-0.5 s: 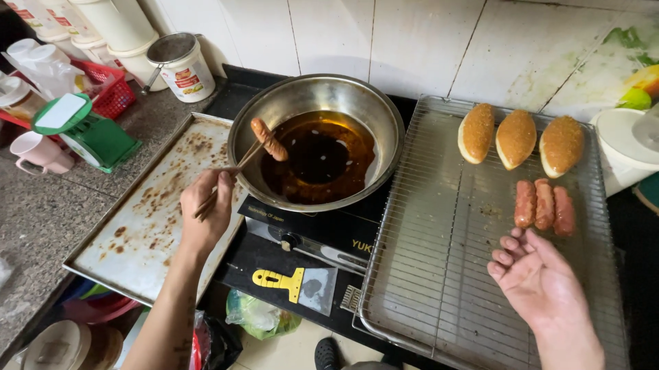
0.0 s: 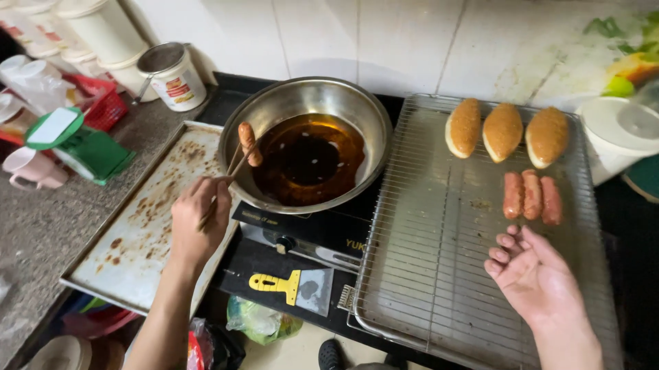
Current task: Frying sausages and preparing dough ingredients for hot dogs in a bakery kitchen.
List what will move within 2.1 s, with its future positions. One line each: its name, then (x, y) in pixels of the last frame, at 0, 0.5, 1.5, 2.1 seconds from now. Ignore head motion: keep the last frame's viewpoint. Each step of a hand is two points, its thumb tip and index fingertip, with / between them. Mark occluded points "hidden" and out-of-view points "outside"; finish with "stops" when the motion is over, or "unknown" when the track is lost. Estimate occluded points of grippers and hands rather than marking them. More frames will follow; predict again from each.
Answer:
fried sausage: (249, 145) (490, 177) (525, 189) (498, 192)
wooden chopsticks: (228, 182) (445, 188) (473, 195) (207, 198)
left hand: (225, 185)/(230, 179) (438, 186)/(441, 195) (470, 187)/(471, 192) (216, 220)/(212, 207)
right hand: (524, 232)/(517, 232) (590, 263)/(580, 263) (638, 275)/(629, 275) (528, 238)/(519, 239)

